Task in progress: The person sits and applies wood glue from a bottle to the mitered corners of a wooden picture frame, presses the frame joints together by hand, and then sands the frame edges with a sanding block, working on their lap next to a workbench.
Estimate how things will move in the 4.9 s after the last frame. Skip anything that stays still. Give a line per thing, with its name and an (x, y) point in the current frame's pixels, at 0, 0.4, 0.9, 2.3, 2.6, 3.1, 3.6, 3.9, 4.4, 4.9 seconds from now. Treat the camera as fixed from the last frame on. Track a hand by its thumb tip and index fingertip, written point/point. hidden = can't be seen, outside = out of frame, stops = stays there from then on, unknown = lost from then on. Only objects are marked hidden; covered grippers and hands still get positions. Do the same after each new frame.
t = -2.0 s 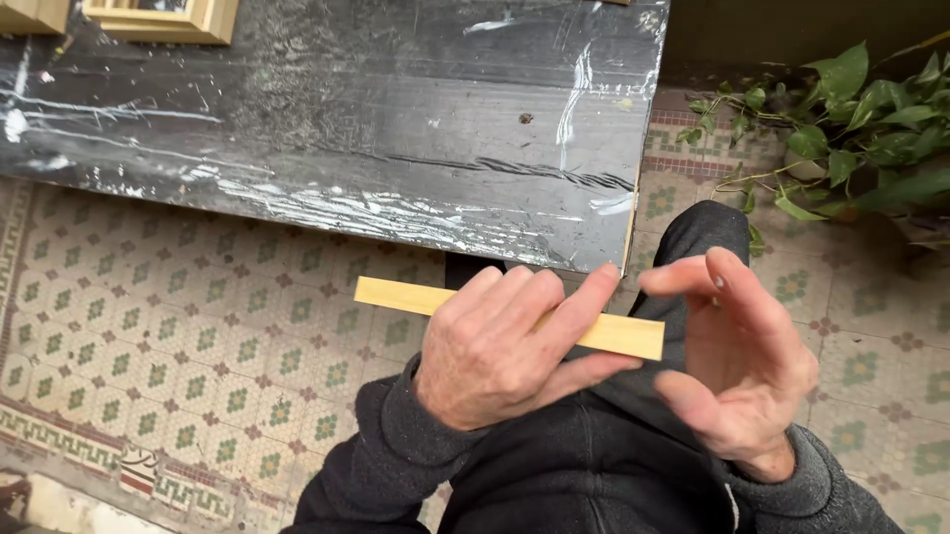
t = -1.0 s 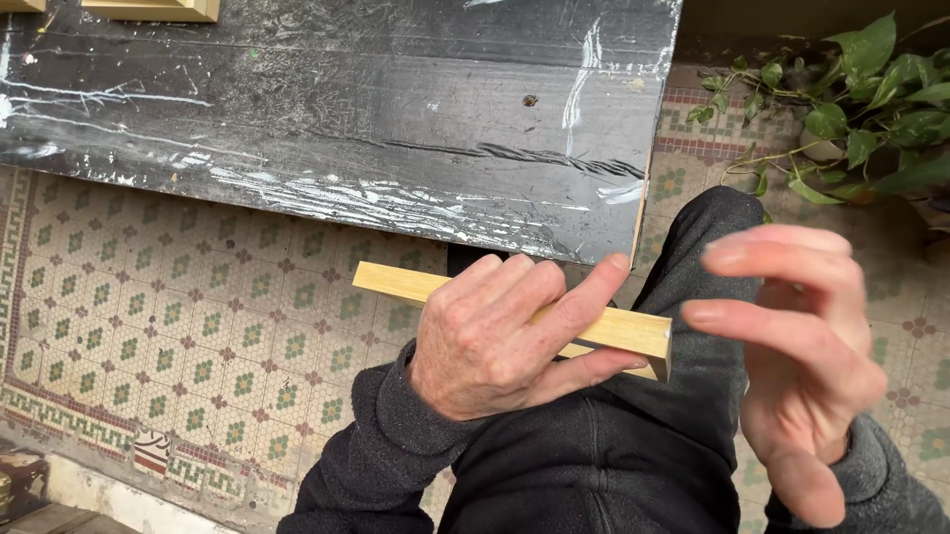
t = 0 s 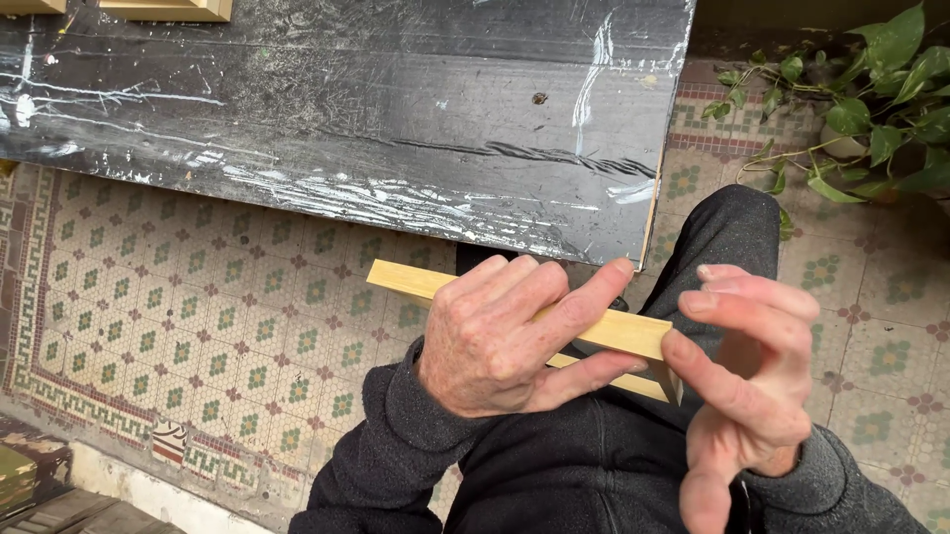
light wooden picture frame: (522, 326) (520, 329) (524, 330) (524, 336) (534, 339) (519, 329) (514, 234) (499, 182) (508, 151) (508, 151)
left hand: (631, 360)/(623, 262) (635, 361)/(624, 265) (632, 360)/(624, 262) (628, 371)/(623, 275) (631, 368)/(628, 275) (557, 300)/(547, 227) (414, 115)/(416, 107) (394, 56)/(404, 81) (472, 121)/(451, 72) (686, 256)/(694, 173)
right hand: outside/(672, 344) outside/(685, 323) outside/(705, 325) (736, 533)/(814, 390) (675, 375)/(741, 195) (771, 243)/(740, 214) (741, 306)/(634, 302) (846, 331)/(740, 284) (726, 377)/(666, 258) (661, 381)/(700, 236)

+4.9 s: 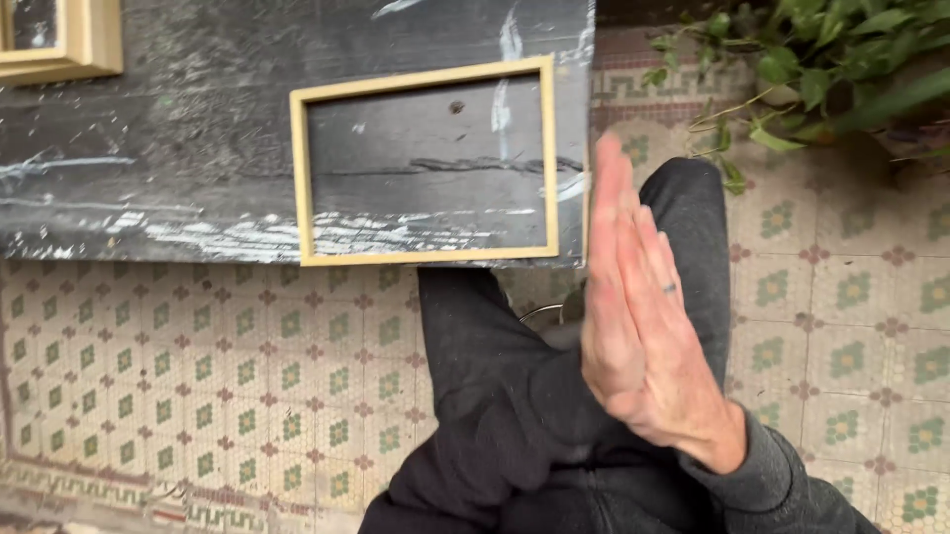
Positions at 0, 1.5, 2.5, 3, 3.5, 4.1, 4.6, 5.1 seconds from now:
left hand: (592, 269)/(602, 172) (554, 196)/(636, 99) (608, 211)/(675, 153) (656, 282)/(712, 227) (578, 237)/(668, 251) (586, 265)/(695, 263) (724, 335)/(701, 227) (715, 389)/(721, 250)
right hand: (598, 392)/(622, 232) (597, 440)/(648, 288) (608, 410)/(661, 288) (828, 297)/(784, 207) (745, 313)/(772, 275) (735, 264)/(726, 280) (774, 322)/(715, 242) (759, 451)/(742, 253)

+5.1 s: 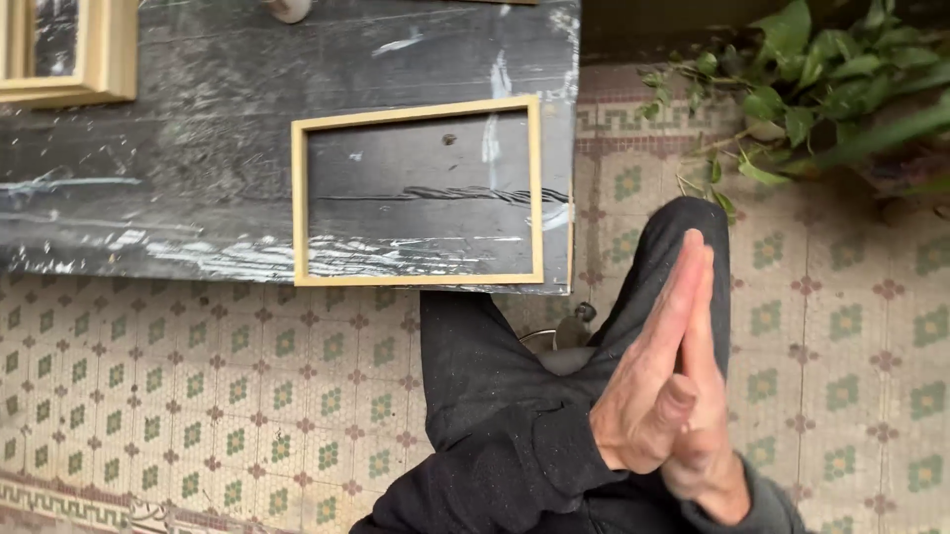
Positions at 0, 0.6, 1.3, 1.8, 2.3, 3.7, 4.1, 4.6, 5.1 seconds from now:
light wooden picture frame: (419, 194) (419, 194) (419, 194) (419, 194) (419, 194) (417, 231) stops
yellow sanding block: hidden outside outside (605, 201) (518, 264) (509, 270) (487, 290) (492, 271) (492, 267)
left hand: (678, 389)/(688, 259) (631, 289)/(640, 211) outside (581, 234)/(625, 202) (543, 250)/(578, 223) (519, 310)/(504, 305) (515, 308)/(501, 307) (514, 306)/(501, 302) (514, 307)/(501, 295)
right hand: (718, 447)/(710, 262) (722, 246)/(751, 174) (694, 301)/(700, 270) (593, 255)/(654, 135) (581, 298)/(589, 208) (579, 312)/(558, 273) (565, 329)/(545, 290) (566, 320)/(549, 280) (565, 315)/(547, 275)

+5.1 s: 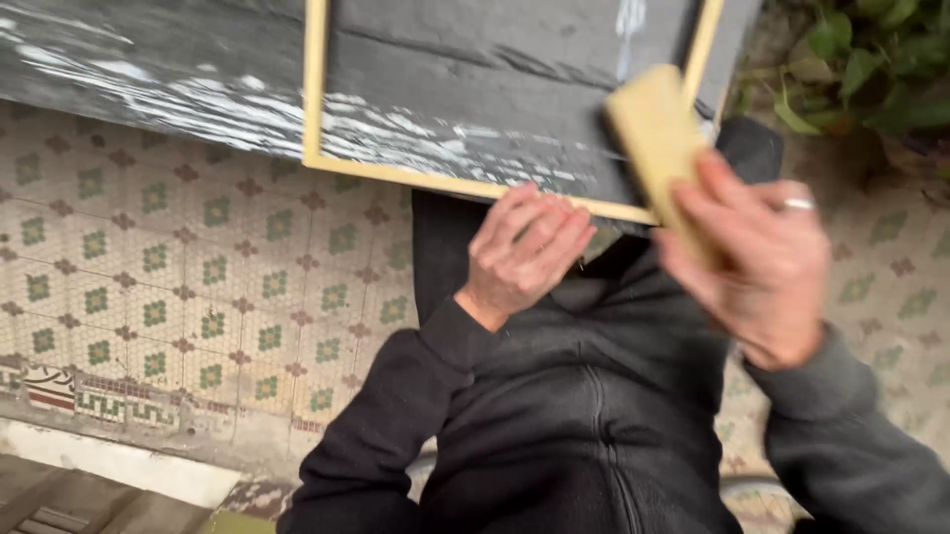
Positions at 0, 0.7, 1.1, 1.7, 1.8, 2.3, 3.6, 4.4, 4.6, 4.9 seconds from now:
light wooden picture frame: (508, 71) (501, 58) (498, 59) (501, 47) (504, 64) (497, 64) (506, 67) (505, 62) (504, 44) (506, 63)
yellow sanding block: (674, 175) (712, 203) (644, 201) (675, 222) (700, 164) (706, 189) (714, 194) (702, 176) (704, 214) (695, 172)
right hand: (666, 252)/(677, 198) (688, 249)/(700, 199) (659, 266)/(669, 215) (677, 265)/(687, 210) (675, 236)/(692, 185) (683, 243)/(698, 193) (687, 253)/(701, 202) (681, 245)/(695, 197) (687, 253)/(701, 207) (666, 231)/(686, 185)

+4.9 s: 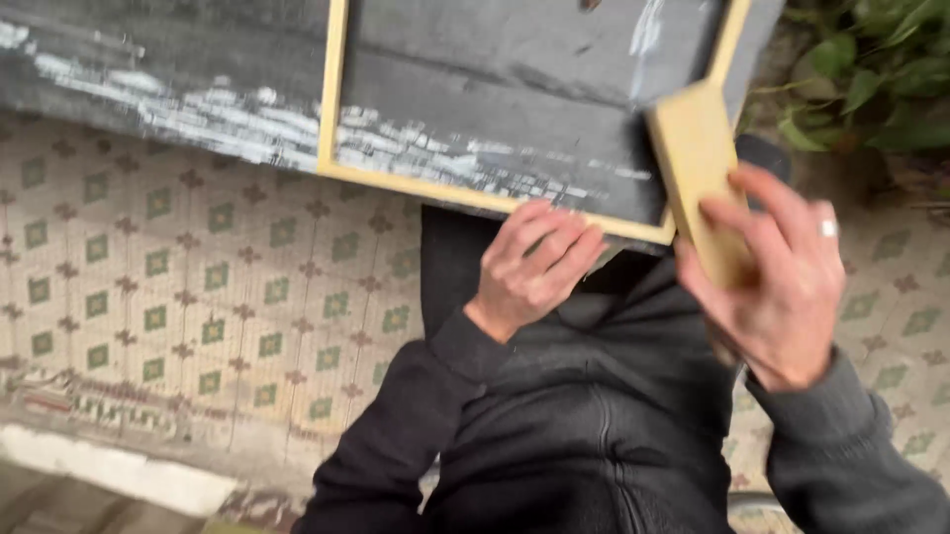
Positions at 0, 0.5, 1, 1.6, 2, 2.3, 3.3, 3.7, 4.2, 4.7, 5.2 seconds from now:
light wooden picture frame: (527, 86) (522, 79) (518, 77) (523, 82) (517, 78) (516, 76) (518, 80) (512, 68) (525, 74) (522, 85) (518, 77)
yellow sanding block: (708, 196) (728, 211) (722, 231) (676, 201) (720, 224) (721, 228) (705, 256) (665, 200) (701, 195) (714, 213) (765, 269)
left hand: (598, 238)/(595, 225) (594, 238)/(595, 227) (592, 238)/(592, 226) (591, 238)/(592, 225) (592, 240)/(590, 224) (592, 237)/(590, 225) (592, 243)/(593, 234) (592, 241)/(591, 229) (594, 240)/(574, 236) stops
right hand: (677, 252)/(699, 209) (698, 265)/(717, 227) (704, 281)/(713, 231) (678, 275)/(684, 225) (712, 272)/(727, 231) (702, 277)/(716, 226) (700, 290)/(716, 241) (667, 283)/(681, 233) (680, 271)/(698, 219) (693, 278)/(707, 229) (764, 335)/(797, 291)

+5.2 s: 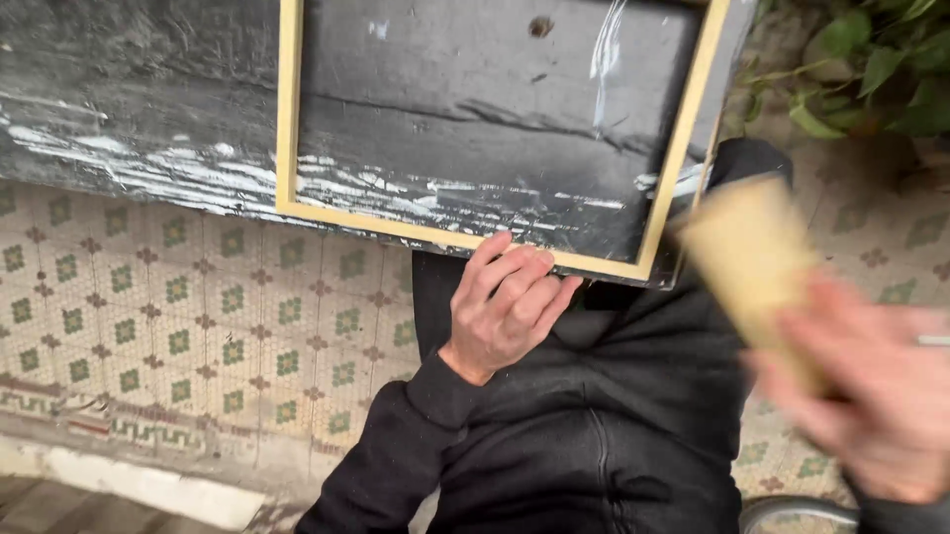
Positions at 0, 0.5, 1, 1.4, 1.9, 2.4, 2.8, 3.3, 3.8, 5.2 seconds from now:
light wooden picture frame: (493, 110) (503, 79) (530, 91) (503, 37) (503, 75) (511, 79) (510, 80) (517, 72) (527, 70) (516, 68)
yellow sanding block: (772, 297) (894, 369) (912, 314) (736, 268) (675, 245) (655, 272) (641, 201) (663, 206) (696, 221) (657, 211)
left hand: (576, 280)/(555, 277) (614, 297)/(595, 215) (672, 215)/(673, 169) (501, 249)/(525, 200) (547, 257)/(560, 241) (546, 256)/(557, 247) stops
right hand: (773, 368)/(806, 324) (857, 355)/(874, 331) (853, 356)/(932, 325) (716, 315)/(753, 261) (658, 305)/(666, 245) (648, 318)/(643, 264) (653, 289)/(653, 238) (658, 288)/(660, 238) (669, 289)/(672, 240) (642, 283)/(649, 230)

